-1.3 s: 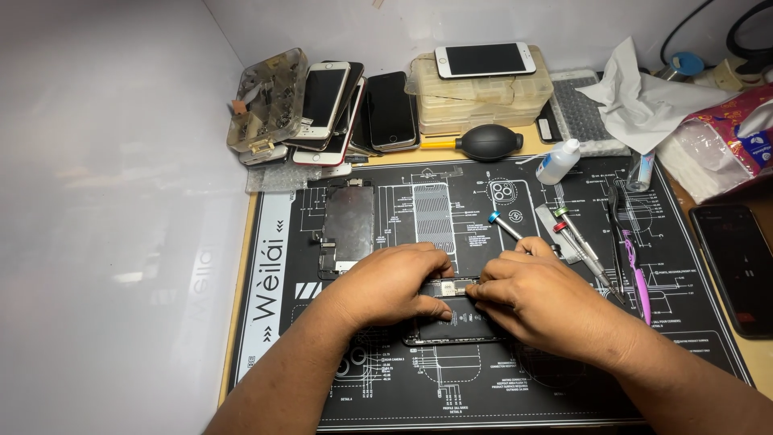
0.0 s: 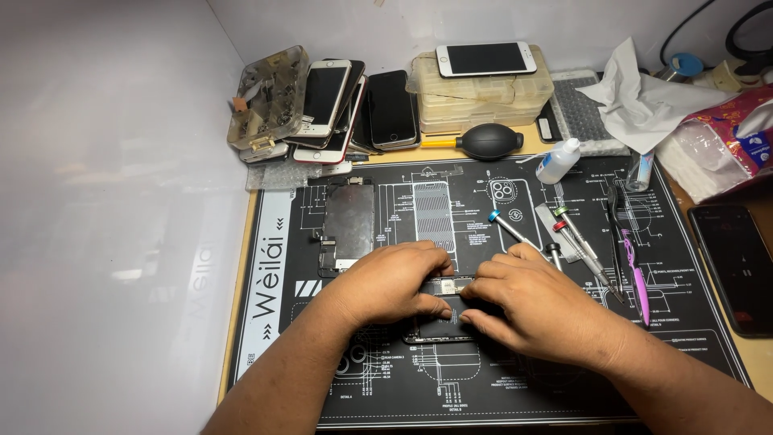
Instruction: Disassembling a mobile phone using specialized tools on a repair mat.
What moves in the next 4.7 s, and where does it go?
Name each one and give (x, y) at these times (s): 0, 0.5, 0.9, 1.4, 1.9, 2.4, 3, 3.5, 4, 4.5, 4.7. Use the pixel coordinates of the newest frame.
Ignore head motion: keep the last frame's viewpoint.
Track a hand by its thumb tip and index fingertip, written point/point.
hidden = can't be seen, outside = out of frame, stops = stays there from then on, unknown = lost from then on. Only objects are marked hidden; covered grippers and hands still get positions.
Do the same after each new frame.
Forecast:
opened black phone body: (457, 314) (456, 314) (458, 314) (457, 314) (455, 313) (455, 313) (456, 313) (469, 310) (473, 315) (439, 274) (419, 260)
left hand: (448, 314)/(446, 276) (448, 315)/(444, 278) (448, 316)/(446, 276) (449, 315)/(446, 276) (449, 314)/(445, 277) (449, 314)/(446, 278) (450, 315)/(445, 277) (441, 319)/(435, 286) (441, 324)/(442, 294) (415, 269)/(423, 254) (407, 244)/(412, 237)
right hand: (463, 318)/(467, 304) (462, 319)/(475, 318) (465, 296)/(477, 303) (468, 302)/(477, 297) (467, 316)/(474, 313) (467, 321)/(471, 312) (463, 317)/(473, 313) (541, 207)/(530, 199) (460, 196)/(458, 190) (429, 170)/(434, 171) (427, 165)/(433, 173)

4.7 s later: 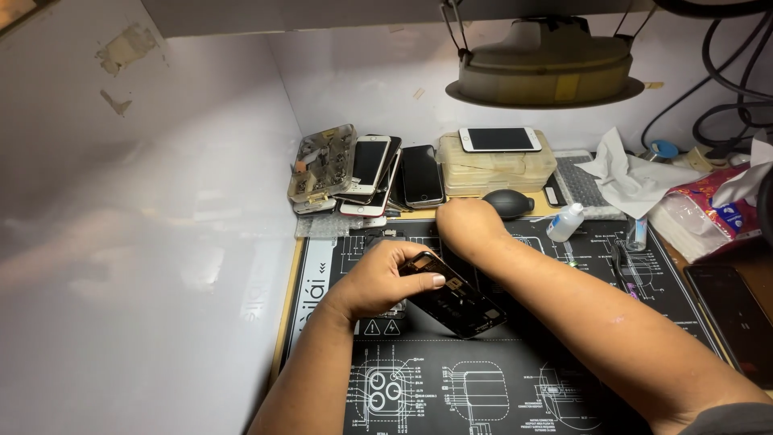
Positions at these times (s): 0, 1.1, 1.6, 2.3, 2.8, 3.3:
small metal ejector pin: hidden (469, 263) (468, 264) (464, 268) (485, 237) hidden
left hand: (446, 282)/(449, 277) (448, 275)/(443, 269) (448, 280)/(443, 274) (446, 279)/(442, 272) (445, 275)/(438, 270) (439, 271)/(430, 265)
right hand: (450, 223)/(456, 229) (473, 263)/(472, 251) (471, 269)/(473, 258) (471, 274)/(470, 267) (489, 237)/(486, 228) (446, 216)/(447, 220)

